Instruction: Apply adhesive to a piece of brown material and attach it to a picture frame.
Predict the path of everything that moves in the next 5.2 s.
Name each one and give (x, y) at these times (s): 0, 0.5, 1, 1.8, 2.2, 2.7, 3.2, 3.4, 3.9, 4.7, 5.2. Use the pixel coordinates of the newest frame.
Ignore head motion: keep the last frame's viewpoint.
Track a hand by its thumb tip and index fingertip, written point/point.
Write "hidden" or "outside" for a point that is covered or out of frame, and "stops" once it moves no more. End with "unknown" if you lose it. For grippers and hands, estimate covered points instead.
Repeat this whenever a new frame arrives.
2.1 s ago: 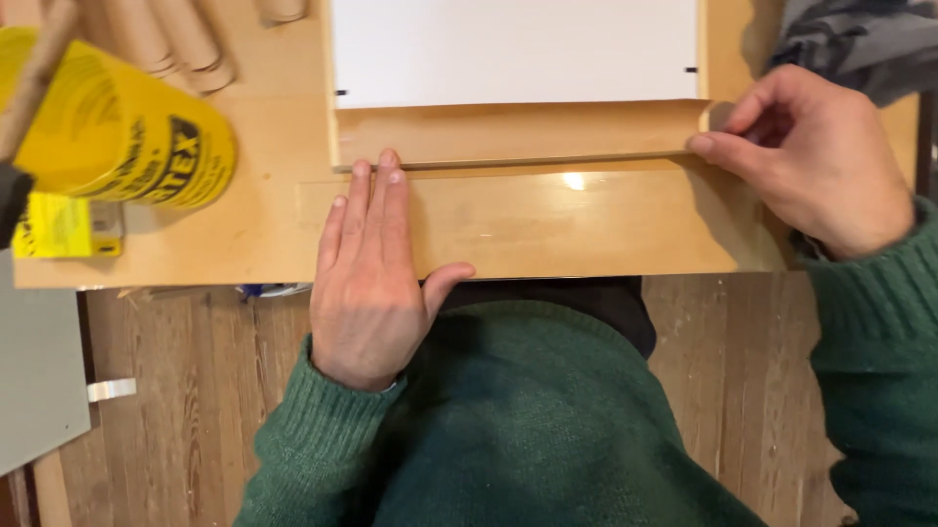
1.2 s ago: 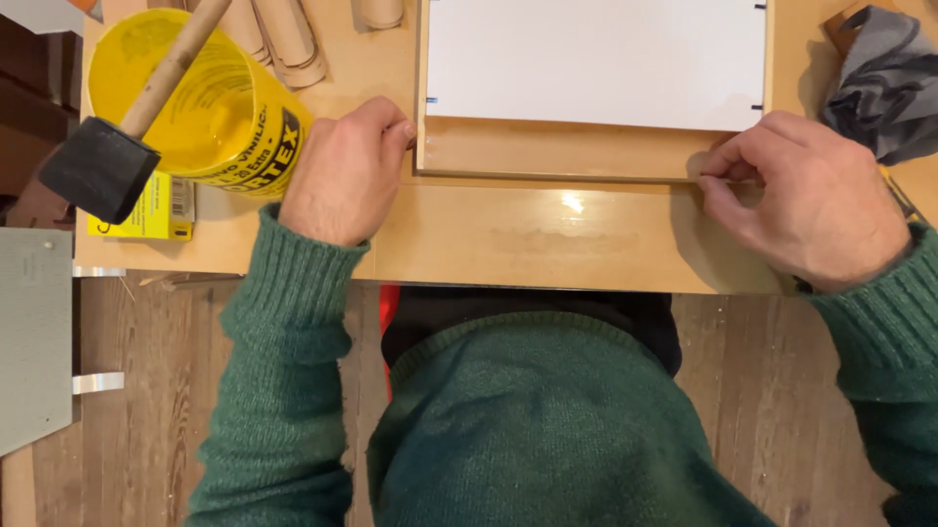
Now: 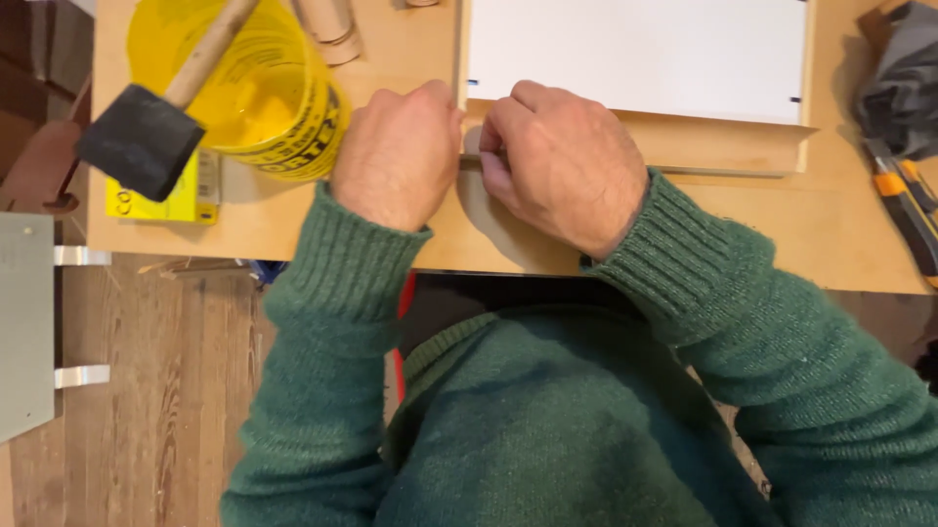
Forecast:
gray cloth: (900, 85) (900, 85) (900, 85) (900, 85) (900, 85) (911, 110) outside (829, 229) (709, 270) (684, 293) (754, 154)
long brown paper tape strip: (648, 141) (629, 148) (636, 151) (641, 143) (619, 144) (631, 142) stops
left hand: (454, 115)/(436, 122) (469, 114)/(449, 123) (475, 113)/(454, 124) (464, 111)/(446, 121) (464, 112)/(446, 122) (471, 113)/(451, 129) (523, 137)/(508, 138) (714, 297)/(707, 271) (694, 328)/(751, 226) (650, 315)/(645, 276) (467, 82)/(445, 96)
right hand: (494, 147)/(511, 141) (730, 185)/(744, 170) (799, 191)/(811, 173) (576, 154)/(586, 151) (609, 167)/(615, 156) (897, 140)/outside outside outside/(890, 187) (824, 370)/(896, 189) (673, 334)/(704, 260) (758, 157)/(791, 107)

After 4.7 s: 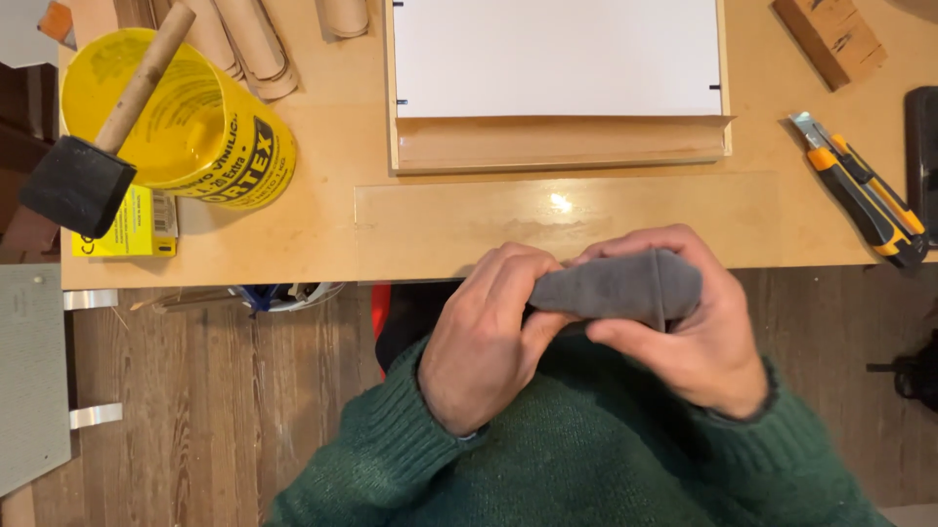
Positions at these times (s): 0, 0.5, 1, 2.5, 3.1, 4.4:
gray cloth: (619, 287) (677, 147) (594, 130) (723, 122) (580, 126) (671, 150)
left hand: (566, 312)/(552, 274) (382, 112)/(366, 127) (382, 99)/(380, 137) (390, 104)/(388, 137) (383, 102)/(378, 148) (383, 105)/(378, 151)
right hand: (591, 327)/(613, 253) (661, 149)/(687, 98) (585, 124)/(619, 99) (714, 157)/(740, 104) (616, 151)/(571, 92) (699, 176)/(661, 118)

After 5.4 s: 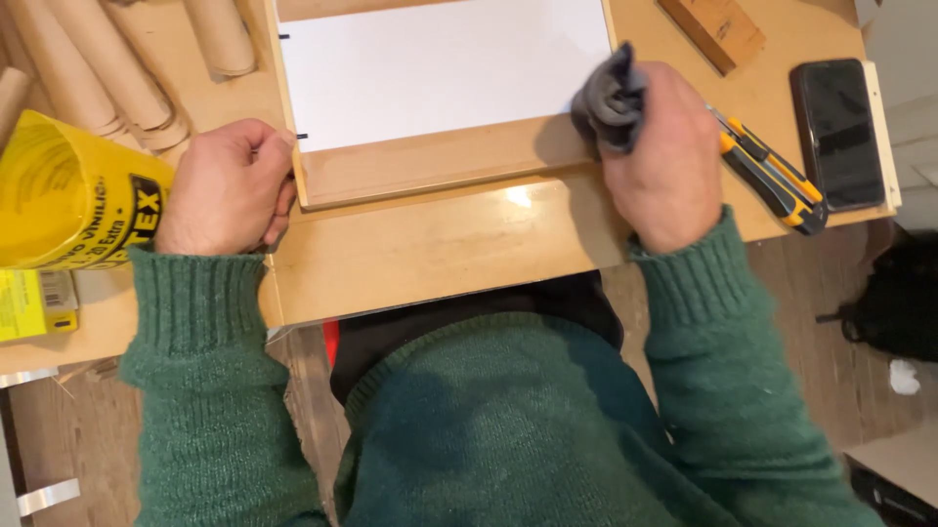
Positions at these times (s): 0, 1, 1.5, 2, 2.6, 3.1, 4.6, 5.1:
wooden picture frame with white backing: (447, 70) (447, 70) (447, 70) (447, 70) (447, 70) (447, 70) (434, 52) (434, 24)
gray cloth: (613, 100) (701, 67) (639, 54) (611, 9) stops
long brown paper tape strip: (459, 158) (459, 158) (459, 158) (459, 158) (459, 158) (459, 158) (446, 136) (411, 95)
left hand: (292, 136)/(294, 180) (291, 136)/(293, 182) (284, 139)/(292, 180) (278, 144)/(284, 189) (262, 148)/(283, 190) (265, 144)/(284, 188) (389, 151)/(343, 157) (349, 88)/(314, 63)
right hand: (596, 125)/(613, 81) (684, 113)/(782, 3) (687, 127)/(683, 103) (546, 164)/(571, 88) (320, 170)/(315, 140) (311, 136)/(295, 135) outside (570, 5)/outside

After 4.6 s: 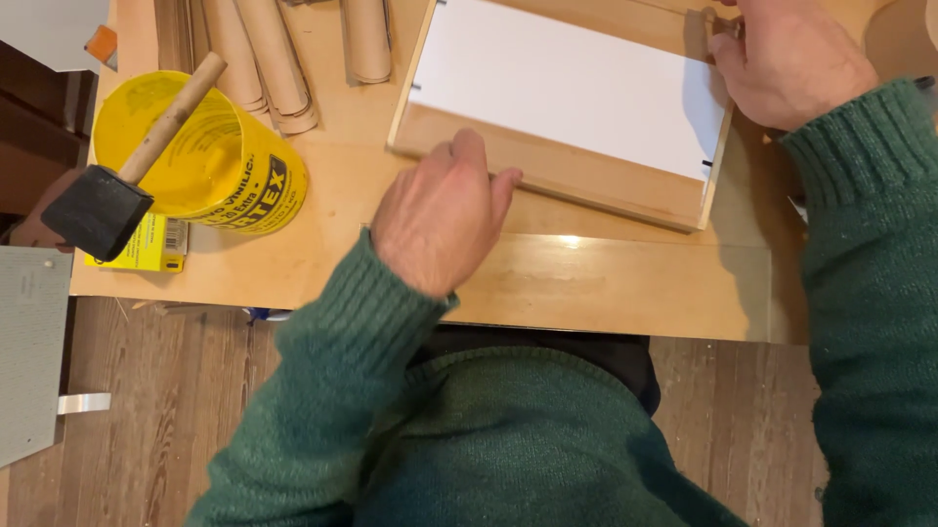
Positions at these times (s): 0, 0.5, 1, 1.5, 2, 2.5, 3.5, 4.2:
wooden picture frame with white backing: (569, 88) (575, 61) (566, 61) (538, 73) (544, 81) (555, 95) stops
long brown paper tape strip: (554, 167) (529, 120) (494, 90) (457, 80) (463, 85) (470, 92) stops
left hand: (513, 175)/(466, 170) (482, 105)/(457, 75) (477, 69)/(447, 24) (434, 73)/(402, 27) (421, 150)/(393, 100) (418, 166)/(388, 115) (527, 403)/(507, 392) (510, 354)/(492, 353)
right hand: (723, 39)/(726, 4) (722, 75)/(722, 26) (684, 140)/(687, 83) (635, 196)/(633, 138) (669, 215)/(690, 143) (670, 204)/(700, 169) (682, 222)/(728, 221) (467, 128)/(466, 108)

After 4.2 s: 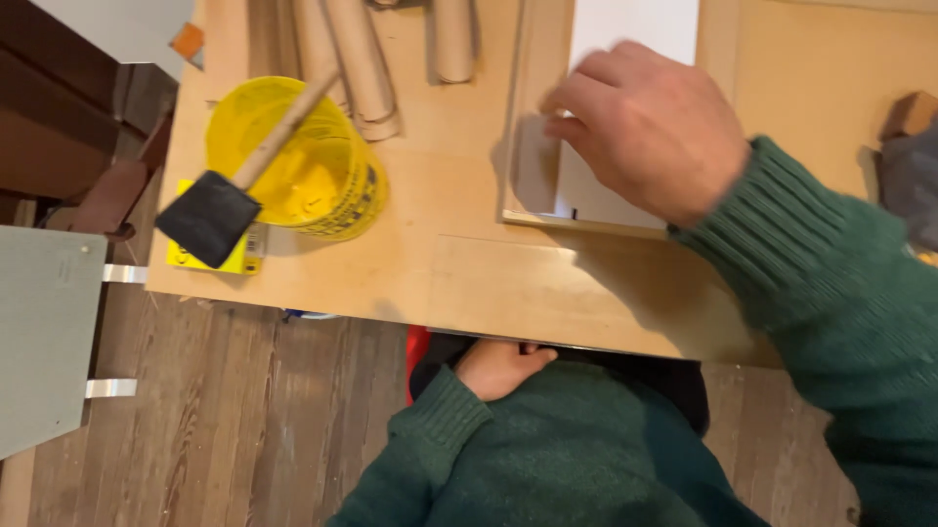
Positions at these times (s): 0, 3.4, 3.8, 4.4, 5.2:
short brown paper tape strip: hidden hidden hidden (636, 348) (651, 319)
left hand: (550, 357)/(532, 355) (555, 360)/(561, 328) (574, 405)/(564, 391) (567, 349)/(559, 324) (647, 368)/(641, 320)

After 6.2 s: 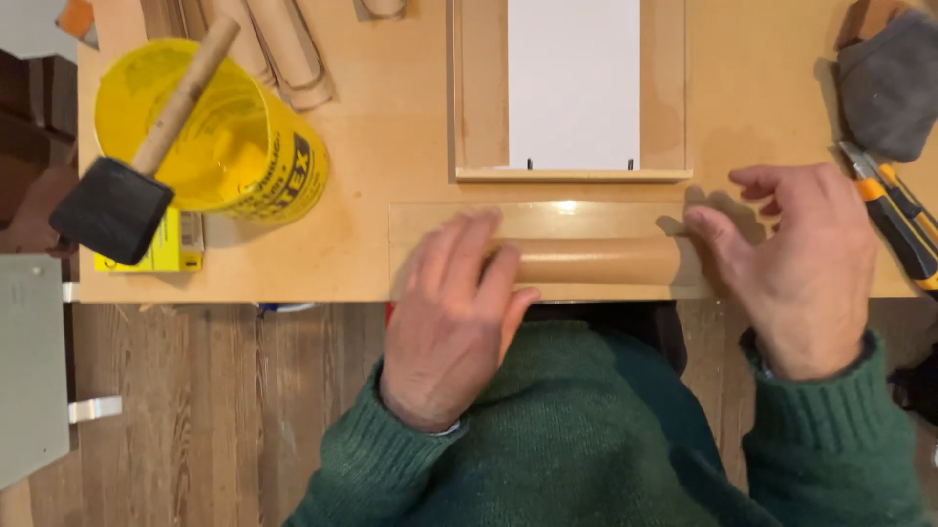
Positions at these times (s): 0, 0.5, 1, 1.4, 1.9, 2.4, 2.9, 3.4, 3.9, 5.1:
short brown paper tape strip: (572, 262) (579, 265) (579, 265) (585, 255) (573, 260) (505, 256) (511, 257) (487, 258) (520, 251) (565, 260)
black foam brush with wooden handle: (147, 158) (147, 158) (147, 158) (147, 158) (147, 158) (145, 151) (165, 75) (198, 118) (334, 66) (565, 242)
left hand: (531, 300)/(508, 254) (527, 253)/(451, 169) (521, 247)/(445, 157) (514, 315)/(526, 266) (503, 320)/(511, 278) (493, 313)/(495, 268) (482, 309)/(484, 269) (478, 307)/(478, 264) (475, 308)/(478, 274) (476, 316)/(480, 302)
right hand: (694, 218)/(749, 180) (673, 191)/(711, 131) (686, 188)/(719, 136) (588, 295)/(588, 253) (630, 282)/(640, 243) (186, 105)/(170, 87) (223, 100)/(231, 54) (153, 114)/(167, 77) (417, 54)/(431, 32) (593, 219)/(623, 227)

